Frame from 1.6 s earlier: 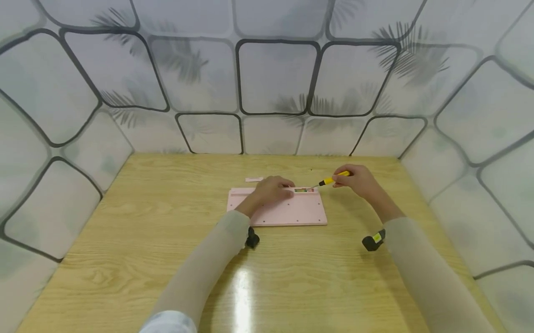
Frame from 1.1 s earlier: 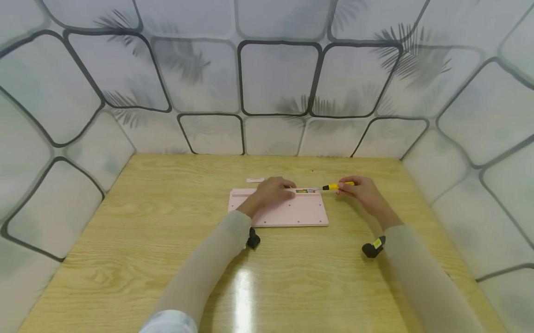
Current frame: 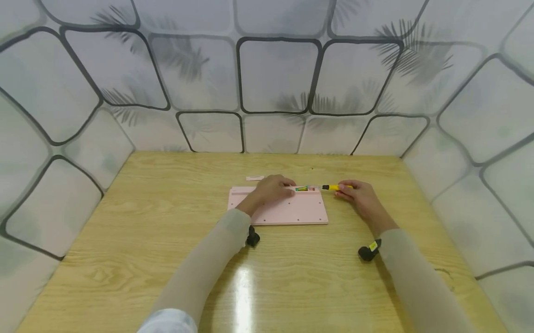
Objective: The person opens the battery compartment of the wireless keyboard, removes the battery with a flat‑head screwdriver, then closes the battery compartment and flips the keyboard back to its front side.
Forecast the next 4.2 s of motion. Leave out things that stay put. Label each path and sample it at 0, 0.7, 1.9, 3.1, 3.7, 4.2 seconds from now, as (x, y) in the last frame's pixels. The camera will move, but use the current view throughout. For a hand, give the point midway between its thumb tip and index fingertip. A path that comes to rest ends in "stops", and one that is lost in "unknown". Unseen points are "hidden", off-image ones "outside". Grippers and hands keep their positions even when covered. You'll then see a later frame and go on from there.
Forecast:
yellow-handled screwdriver: (330, 187) (332, 187) (353, 189) (358, 197) stops
right hand: (339, 184) (339, 185) (358, 192) (361, 203) stops

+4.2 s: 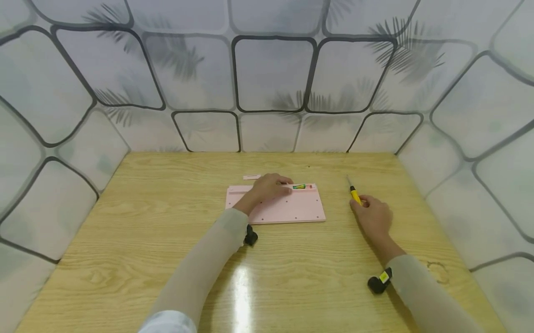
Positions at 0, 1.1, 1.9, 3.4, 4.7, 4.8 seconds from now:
green battery: (300, 186) (300, 186) (300, 186) (301, 185) (294, 178) (292, 177)
left hand: (292, 185) (292, 186) (293, 186) (305, 185) (302, 177) (302, 177)
right hand: (354, 198) (332, 186) (308, 186) stops

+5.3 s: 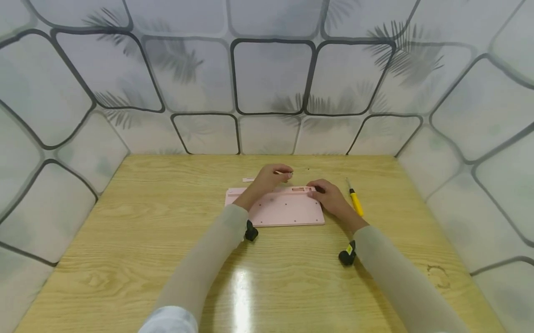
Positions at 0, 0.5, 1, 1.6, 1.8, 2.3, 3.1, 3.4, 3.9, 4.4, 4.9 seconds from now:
green battery: (282, 173) (265, 168) (252, 164) hidden hidden hidden (252, 171) stops
left hand: (292, 173) (275, 170) (260, 163) (258, 170) (258, 171) (258, 171) (256, 167) (252, 165) (254, 174) (253, 177) (253, 179)

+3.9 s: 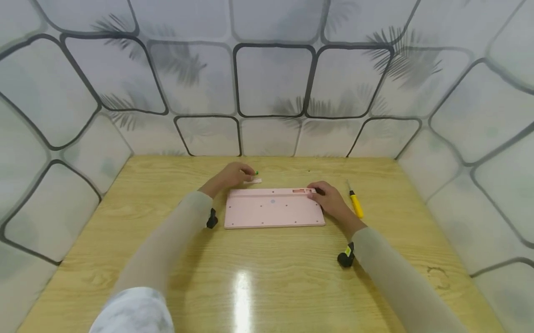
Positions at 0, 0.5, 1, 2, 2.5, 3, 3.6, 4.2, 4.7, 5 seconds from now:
pink battery cover: (254, 181) (255, 181) (256, 182) (254, 181) (255, 177) (269, 175) (289, 184) (301, 187) (305, 190) (305, 190)
left hand: (255, 176) (254, 178) (254, 180) (252, 179) (255, 175) (267, 175) (287, 182) (299, 186) (304, 188) (304, 188)

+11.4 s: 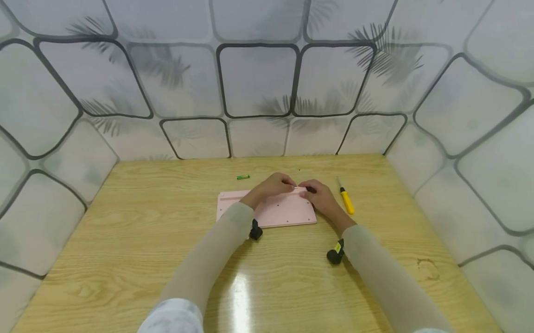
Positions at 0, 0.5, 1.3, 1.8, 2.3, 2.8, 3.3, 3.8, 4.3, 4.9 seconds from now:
pink wireless keyboard: (266, 208) (266, 208) (267, 209) (268, 209) (271, 203) (284, 193) (297, 190) (281, 188) (260, 196) (243, 207)
left hand: (295, 186) (296, 187) (301, 190) (303, 189) (306, 180) (305, 156) (296, 142) (270, 141) (237, 151) (205, 169)

